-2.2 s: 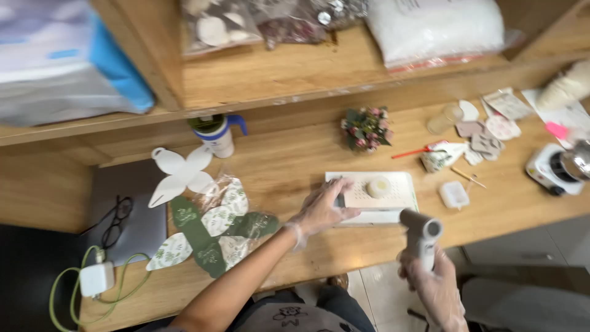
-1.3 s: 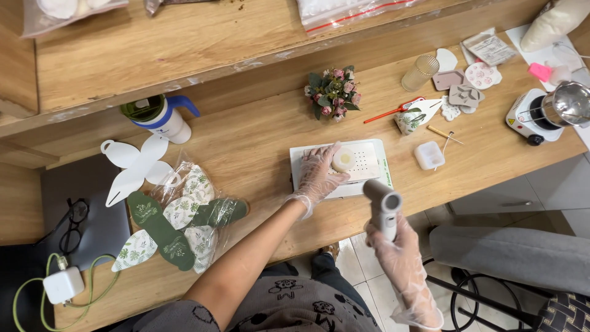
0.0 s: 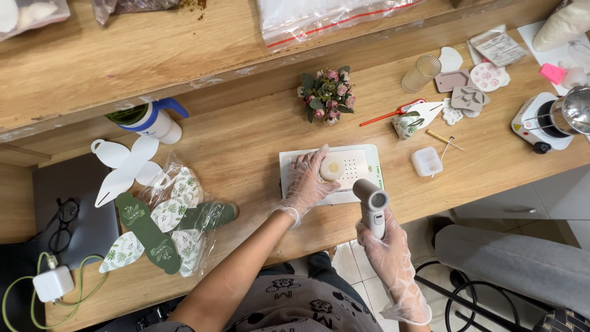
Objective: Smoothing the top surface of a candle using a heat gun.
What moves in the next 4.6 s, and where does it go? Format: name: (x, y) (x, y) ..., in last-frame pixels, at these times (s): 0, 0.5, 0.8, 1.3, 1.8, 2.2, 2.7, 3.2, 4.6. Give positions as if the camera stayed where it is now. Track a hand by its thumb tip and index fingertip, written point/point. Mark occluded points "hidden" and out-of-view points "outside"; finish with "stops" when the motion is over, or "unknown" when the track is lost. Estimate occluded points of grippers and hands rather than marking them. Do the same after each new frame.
right hand: (360, 228)/(364, 205) (358, 231)/(362, 206) (357, 230)/(365, 203) (362, 234)/(368, 211) (360, 235)/(367, 208) (361, 235)/(369, 205) (364, 238)/(371, 205) (366, 235)/(378, 202) (359, 231)/(365, 204)

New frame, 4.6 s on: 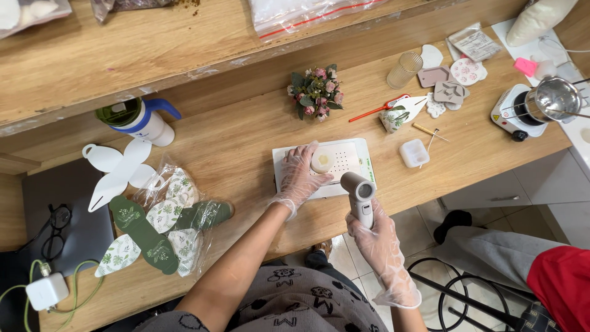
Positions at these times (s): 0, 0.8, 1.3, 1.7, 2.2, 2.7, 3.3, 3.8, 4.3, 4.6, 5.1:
grey handheld heat gun: (360, 195) (357, 193) (354, 196) (359, 191) (350, 184) (299, 189) (294, 145) (298, 149) (301, 149) (301, 149) (302, 144)
left hand: (332, 179)/(316, 144) (328, 178)/(315, 147) (326, 175)/(318, 147) (327, 175)/(318, 147) (325, 174)/(317, 146) (314, 190)/(308, 189) (300, 147)/(297, 154) (307, 155)/(301, 157) (305, 156)/(303, 156) (305, 158)/(300, 158) (311, 155)/(299, 143)
right hand: (352, 219)/(356, 193) (348, 217)/(351, 197) (343, 217)/(348, 200) (346, 210)/(346, 200) (341, 207)/(344, 188) (286, 223)/(296, 180) (366, 139)/(337, 134) (343, 127)/(317, 133) (342, 129)/(317, 134) stops

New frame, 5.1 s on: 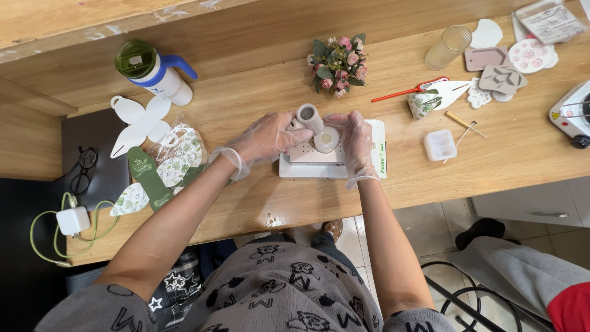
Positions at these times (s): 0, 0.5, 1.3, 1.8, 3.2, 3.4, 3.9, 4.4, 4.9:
grey handheld heat gun: (305, 123) (318, 130) (313, 129) (316, 128) (316, 126) (315, 127) (302, 127) (339, 174) (335, 172)
left hand: (311, 135)/(305, 121) (317, 144)/(316, 123) (314, 146)/(309, 125) (321, 142)/(315, 120) (317, 141)/(315, 122) (316, 142)/(315, 123) (305, 138)/(304, 125) (330, 202)/(325, 180) (323, 158)/(303, 113)
right hand: (353, 114)/(329, 117) (352, 114)/(329, 116) (352, 115)/(329, 117) (350, 116)/(329, 117) (351, 116)/(329, 118) (352, 116)/(329, 118) (369, 110)/(351, 104) (320, 170)/(329, 163) (323, 182)/(331, 170)

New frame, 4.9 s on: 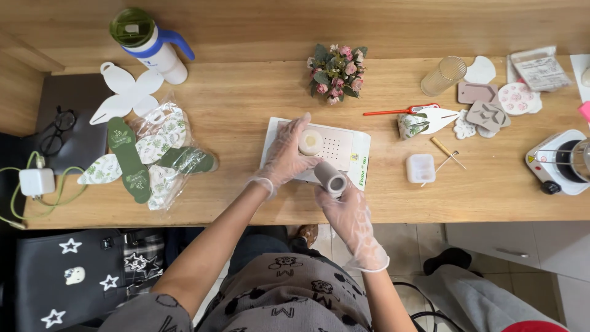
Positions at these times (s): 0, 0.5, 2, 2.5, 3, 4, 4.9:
grey handheld heat gun: (330, 180) (328, 178) (336, 178) (346, 183) (357, 208) (338, 188) (343, 184)
left hand: (320, 165)/(308, 117) (325, 158)/(311, 130) unknown
right hand: (317, 188)/(326, 177) (319, 185)/(325, 176) (324, 188)/(330, 176) (340, 198)/(342, 187) (341, 221)/(350, 205) (322, 198)/(328, 188) (328, 193)/(334, 183)

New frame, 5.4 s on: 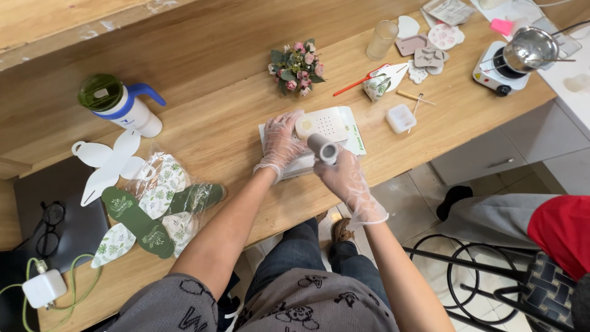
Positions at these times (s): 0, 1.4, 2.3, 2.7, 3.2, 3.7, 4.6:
grey handheld heat gun: (324, 149) (321, 113) (339, 114) (270, 134) (292, 106) (295, 112) (272, 104)
left hand: (315, 144)/(303, 114) (319, 143)/(305, 112) (309, 135)/(283, 105) (281, 141)/(293, 134) (300, 108)/(298, 118) (302, 116)/(297, 126) (285, 105)/(286, 111)
right hand: (316, 161)/(318, 151) (327, 135)/(326, 129) (324, 124)/(330, 121) (257, 154)/(269, 150) (340, 173)/(340, 170) (362, 173)/(355, 177) (370, 172)/(367, 180)

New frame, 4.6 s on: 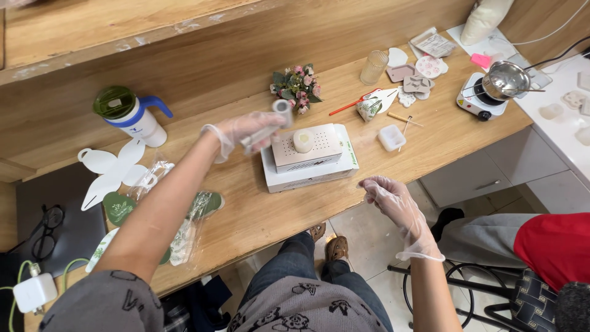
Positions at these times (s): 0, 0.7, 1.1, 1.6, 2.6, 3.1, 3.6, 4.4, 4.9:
grey handheld heat gun: (274, 122) (299, 131) (286, 113) (268, 128) (286, 134) (294, 136) (298, 133) (298, 158) (336, 151)
left hand: (286, 122)/(286, 129) (305, 136)/(303, 142) (298, 120)/(289, 133) (278, 132)/(277, 141) (291, 138)/(292, 143) (302, 140)/(297, 148) (309, 137)/(301, 146) (307, 160)/(304, 157) (275, 189)/(259, 171)
right hand: (365, 184)/(362, 191) (364, 193)/(360, 200) (361, 193)/(358, 201) (358, 192)/(356, 201) (362, 196)/(359, 205) (361, 196)/(357, 204) (350, 195)/(347, 203) (289, 177)/(306, 164) (321, 157)/(323, 164)

